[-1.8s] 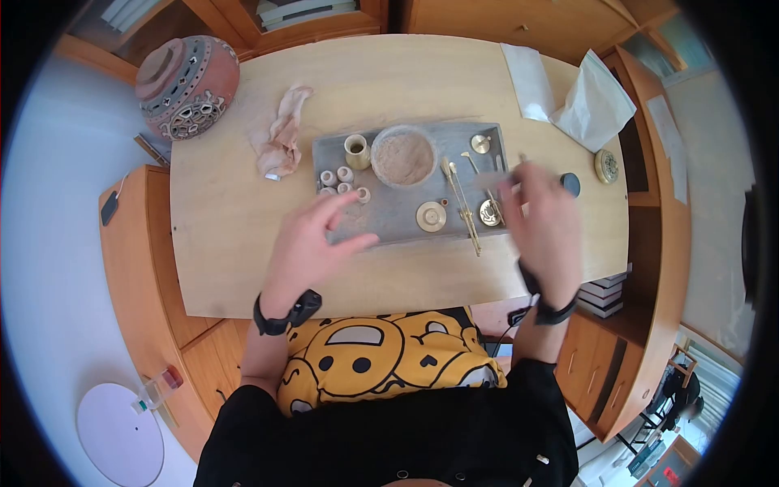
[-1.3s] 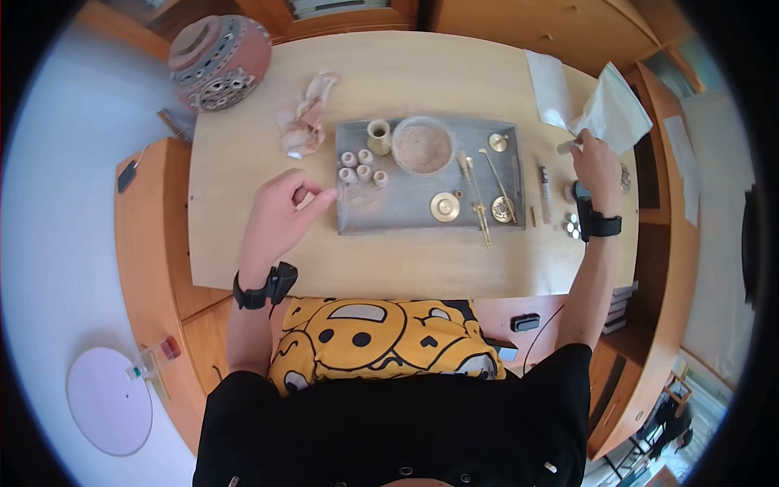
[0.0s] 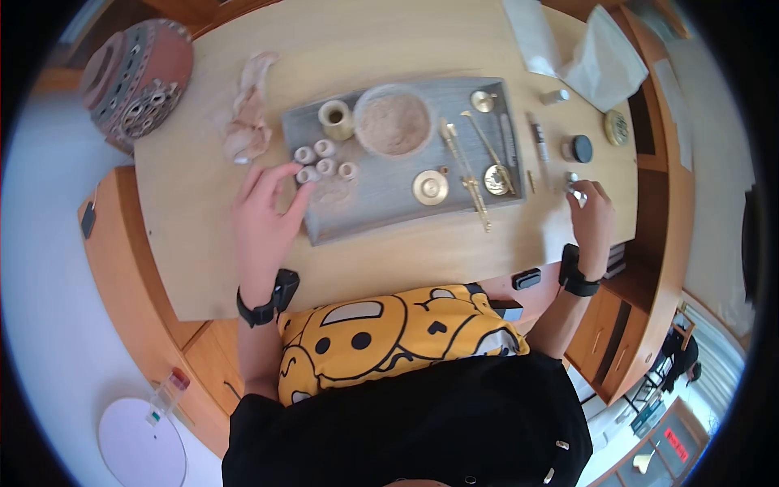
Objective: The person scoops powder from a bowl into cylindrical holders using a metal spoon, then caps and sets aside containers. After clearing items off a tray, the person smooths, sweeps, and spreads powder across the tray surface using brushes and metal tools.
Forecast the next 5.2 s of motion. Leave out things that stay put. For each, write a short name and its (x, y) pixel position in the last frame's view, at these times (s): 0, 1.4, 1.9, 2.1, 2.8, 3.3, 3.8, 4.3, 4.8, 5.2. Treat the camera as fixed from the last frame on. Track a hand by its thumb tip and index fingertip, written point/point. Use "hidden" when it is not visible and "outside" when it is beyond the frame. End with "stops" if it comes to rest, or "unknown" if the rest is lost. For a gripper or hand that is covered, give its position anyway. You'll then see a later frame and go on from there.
small glass powder vial: (307, 175) (373, 199) (379, 198) (378, 199) (383, 194) (381, 197) (381, 201) stops
small silver vial cap: (577, 194) (403, 199) (383, 199) (381, 201) (394, 196) (392, 199) (390, 205) (394, 204) (395, 206) (455, 182)
left hand: (306, 185)/(294, 170) (368, 209)/(365, 195) (376, 211)/(373, 192) (377, 212)/(374, 192) (380, 209)/(372, 188) (379, 215)/(375, 195) (377, 217)/(371, 198) (378, 221)/(373, 202) stops
right hand: (573, 194)/(577, 187) (419, 208)/(417, 191) (396, 208)/(396, 194) (394, 211)/(394, 197) (406, 203)/(398, 189) (401, 206)/(405, 190) (409, 212)/(402, 199) (406, 209)/(420, 193) (397, 215)/(416, 202) (393, 214)/(416, 206)

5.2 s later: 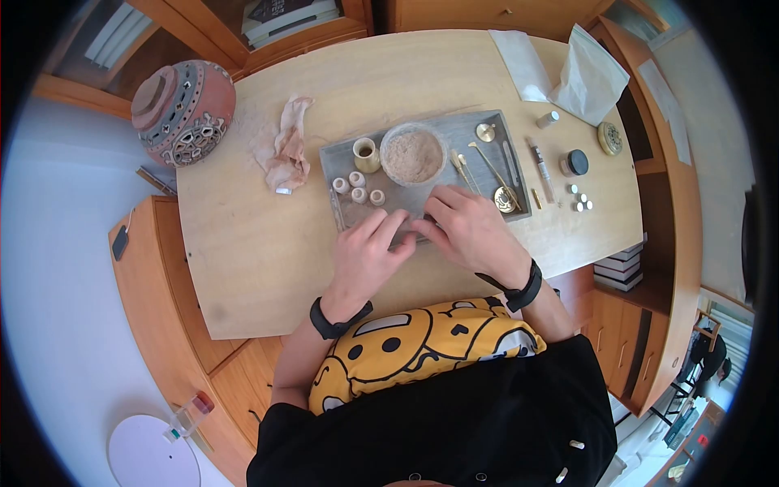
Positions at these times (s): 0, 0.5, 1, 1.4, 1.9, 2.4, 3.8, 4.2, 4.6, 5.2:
small glass powder vial: (409, 224) (508, 164) (558, 131) stops
small glass powder vial: (341, 186) (341, 186) (341, 186) (341, 186) (341, 186) (340, 182) (418, 215) (415, 215) (406, 216) (419, 213)
small silver vial cap: (467, 195) (525, 165) (549, 138) (561, 124) stops
small silver vial cap: (588, 205) (588, 205) (588, 205) (588, 205) (588, 205) (588, 205) (464, 218) (455, 217) (447, 215) (435, 212)
left hand: (407, 235)/(404, 217) (402, 230)/(392, 200) (323, 215)/(306, 242) (328, 234)/(323, 199) (334, 206)/(331, 182) (341, 191)/(334, 177) (415, 224)/(412, 209) (412, 228)/(408, 213) (411, 227)/(407, 210) (426, 224)/(419, 207)
right hand: (419, 225)/(438, 218) (524, 170)/(538, 169) (565, 130)/(572, 128) (580, 145)/(588, 129) (602, 208)/(609, 198) (596, 213)/(598, 198) (477, 222)/(477, 211) (442, 221)/(436, 209) (438, 223)/(434, 215) (451, 219)/(445, 208)

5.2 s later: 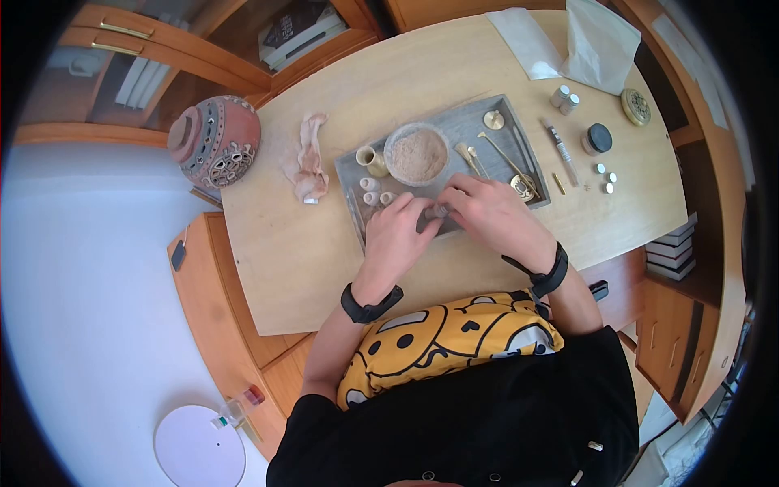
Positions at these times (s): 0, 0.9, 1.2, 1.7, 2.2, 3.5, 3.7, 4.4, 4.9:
small glass powder vial: (432, 212) (431, 217) (434, 214) (434, 218) (584, 119) (577, 115) stops
small glass powder vial: (371, 198) (371, 198) (371, 198) (371, 198) (371, 198) (371, 198) (371, 198) (370, 196) (377, 215)
small silver vial cap: (442, 211) (445, 211) (446, 211) hidden hidden (583, 109) stops
left hand: (437, 222)/(430, 206) (435, 226)/(427, 211) (433, 225)/(428, 210) (438, 229)/(431, 210) (370, 225)/(357, 220) (357, 221)/(344, 208) (362, 220)/(351, 203) (373, 205)/(360, 196) (374, 221)/(362, 211)
right hand: (458, 216)/(450, 205) (450, 220)/(462, 203) (450, 224)/(461, 208) (448, 224)/(461, 210) (588, 122)/(598, 120) (608, 186)/(618, 182) stops

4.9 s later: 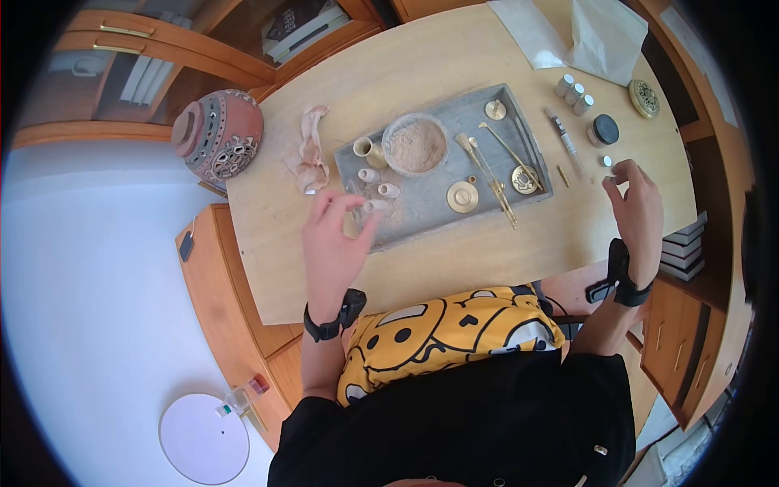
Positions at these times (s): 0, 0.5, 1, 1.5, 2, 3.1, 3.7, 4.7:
small glass powder vial: (375, 207) (431, 206) (432, 203) (429, 204) (432, 207) (432, 214) (433, 213) (559, 93)
small silver vial cap: (612, 180) (478, 200) (444, 202) (438, 201) (440, 201) hidden hidden hidden
left hand: (372, 213)/(359, 203) (431, 213)/(424, 203) (440, 213)/(431, 198) (439, 212)/(430, 196) (439, 217)/(431, 203) (432, 221)/(426, 205) (436, 221)/(430, 207) (391, 219)/(370, 237)
right hand: (611, 181)/(621, 173) (490, 208)/(492, 193) (458, 209)/(452, 195) (456, 209)/(448, 199) (448, 210)/(453, 198) (447, 219)/(461, 203) (443, 214)/(461, 205) (570, 102)/(563, 91)

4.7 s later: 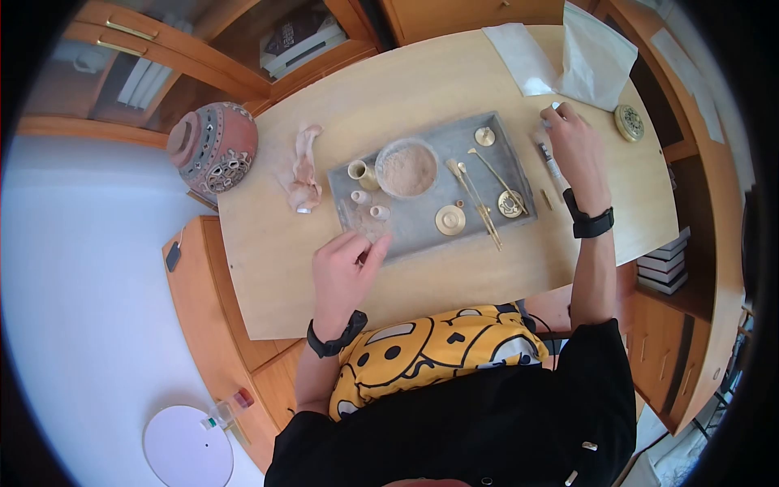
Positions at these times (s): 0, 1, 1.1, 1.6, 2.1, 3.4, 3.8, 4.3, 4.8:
small glass powder vial: (379, 213) (379, 213) (379, 213) (379, 212) (401, 216) (405, 220) (402, 219) (409, 219) (412, 225)
small silver vial cap: (601, 195) (601, 195) (602, 194) (603, 199) (599, 202) (417, 214) (405, 217) (417, 216) (421, 225)
left hand: (383, 241)/(363, 258) (363, 232)/(353, 214) (362, 231)/(351, 214) (379, 221)/(367, 209) (395, 222)/(390, 212) (398, 233)/(391, 214) (407, 229)/(401, 210) (413, 228)/(405, 217) (408, 231)/(404, 218)
right hand: (558, 130)/(552, 119) (603, 195)/(606, 184) (604, 195)/(606, 186) (603, 195)/(609, 192) (599, 202)/(603, 196) (429, 220)/(430, 208) (427, 225)/(419, 217) (444, 222)/(433, 210) (437, 228)/(443, 216)

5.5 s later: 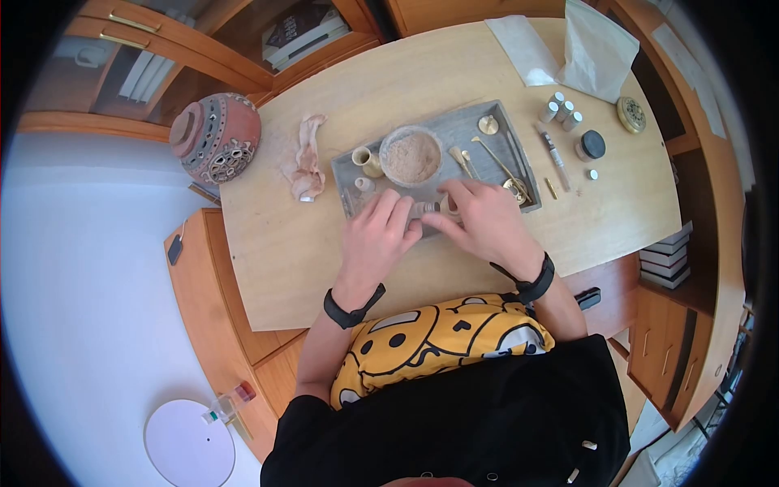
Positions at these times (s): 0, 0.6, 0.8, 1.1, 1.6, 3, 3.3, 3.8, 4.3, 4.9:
small glass powder vial: (417, 211) (416, 211) (412, 213) (428, 204) (429, 206) (557, 124) stops
small glass powder vial: (364, 185) (364, 185) (364, 185) (364, 185) (364, 185) (364, 185) (364, 185) (363, 183) (372, 193) (407, 206)
small silver vial cap: (431, 208) (429, 206) (424, 210) (441, 199) (442, 202) hidden (561, 120) stops
left hand: (409, 220)/(408, 205) (410, 220)/(406, 205) (408, 223)/(405, 206) (394, 213)/(382, 192) (368, 203)/(357, 217) (356, 198)/(343, 176) (361, 196)/(349, 180) (363, 192)/(353, 181) (371, 199)/(361, 189) (406, 220)/(400, 199)
right hand: (435, 209)/(450, 202) (436, 218)/(444, 204) (431, 217)/(438, 205) (447, 208)/(458, 200) (443, 209)/(457, 203) (567, 129)/(569, 119) (580, 137)/(579, 123) (515, 168)/(519, 159) (606, 182)/(612, 172) (594, 183)/(600, 179)

